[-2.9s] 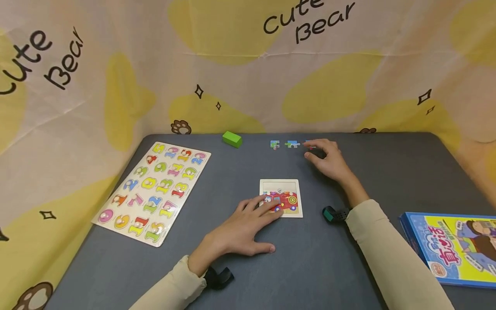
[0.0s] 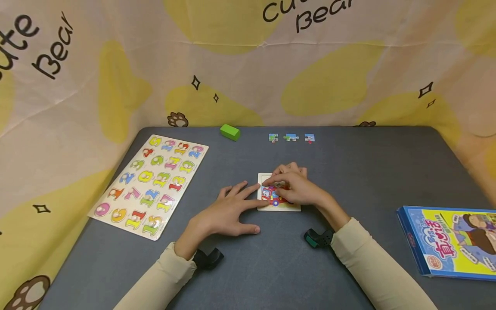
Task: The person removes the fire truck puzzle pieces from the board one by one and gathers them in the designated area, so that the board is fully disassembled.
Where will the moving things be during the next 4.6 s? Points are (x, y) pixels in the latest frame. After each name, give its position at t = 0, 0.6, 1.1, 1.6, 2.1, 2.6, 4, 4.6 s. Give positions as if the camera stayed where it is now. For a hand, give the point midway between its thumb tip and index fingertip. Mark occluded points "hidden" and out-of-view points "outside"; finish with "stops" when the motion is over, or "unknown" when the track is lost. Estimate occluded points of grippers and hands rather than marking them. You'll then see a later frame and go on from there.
pink puzzle piece with cartoon face: (267, 192) (267, 192) (266, 193) (267, 192) (267, 192) (267, 192) (278, 157) (277, 155)
right hand: (266, 189) (265, 190) (264, 191) (263, 191) (263, 191) (264, 191) (276, 157) (277, 155)

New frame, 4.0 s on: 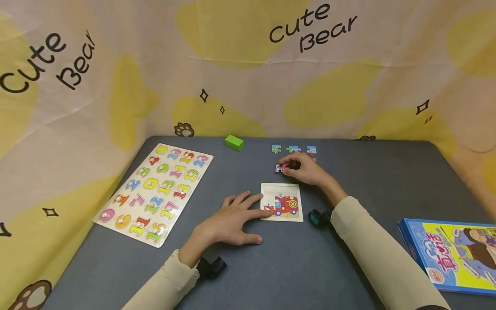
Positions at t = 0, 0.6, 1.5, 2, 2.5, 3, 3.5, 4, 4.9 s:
right hand: (278, 168) (280, 166) (277, 162) (277, 161) (280, 165) (283, 184) (283, 190) (279, 198) (280, 199)

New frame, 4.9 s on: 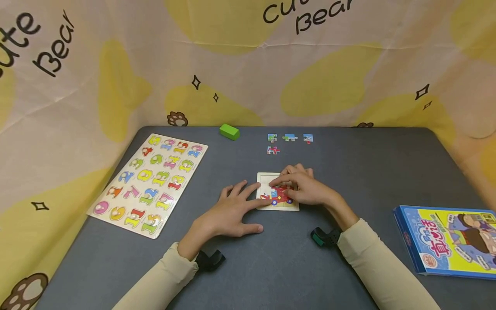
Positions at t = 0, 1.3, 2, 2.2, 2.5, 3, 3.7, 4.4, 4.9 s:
red and blue puzzle piece: (277, 192) (277, 192) (277, 191) (276, 192) (277, 191) (279, 185) (285, 180) (294, 164) (292, 156)
left hand: (264, 215) (264, 215) (264, 212) (264, 213) (263, 214) (264, 212) (260, 201) stops
right hand: (276, 189) (273, 191) (271, 191) (271, 191) (272, 190) (274, 185) (281, 178) (291, 163) (288, 155)

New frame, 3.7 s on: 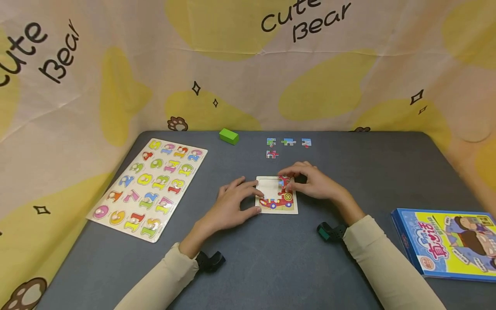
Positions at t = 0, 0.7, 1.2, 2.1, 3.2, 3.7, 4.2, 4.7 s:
red and blue puzzle piece: (284, 183) (292, 168) (290, 160) (288, 156) stops
right hand: (280, 182) (289, 167) (287, 159) (285, 154) (286, 180) (283, 193) stops

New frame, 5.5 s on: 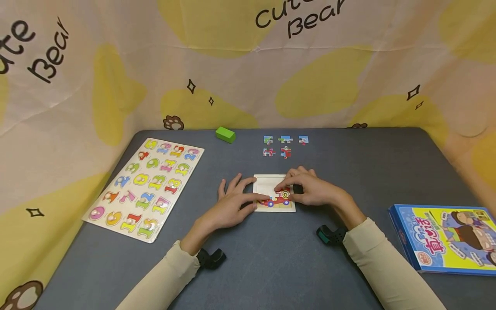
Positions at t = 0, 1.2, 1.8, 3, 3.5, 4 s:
red puzzle piece with yellow hose reel: (284, 194) (287, 184) (300, 163) (303, 154) stops
right hand: (279, 195) (282, 185) (297, 164) (303, 154) stops

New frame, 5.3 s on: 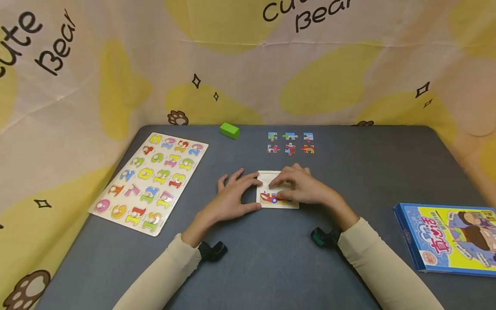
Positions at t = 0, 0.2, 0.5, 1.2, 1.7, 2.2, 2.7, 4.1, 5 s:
puzzle piece with red truck bumper: (267, 198) (267, 198) (267, 198) (267, 198) (266, 196) (266, 195) (269, 189) (273, 161) (270, 163)
right hand: (271, 193) (268, 195) (268, 195) (267, 195) (265, 197) (264, 199) (268, 192) (272, 163) (274, 166)

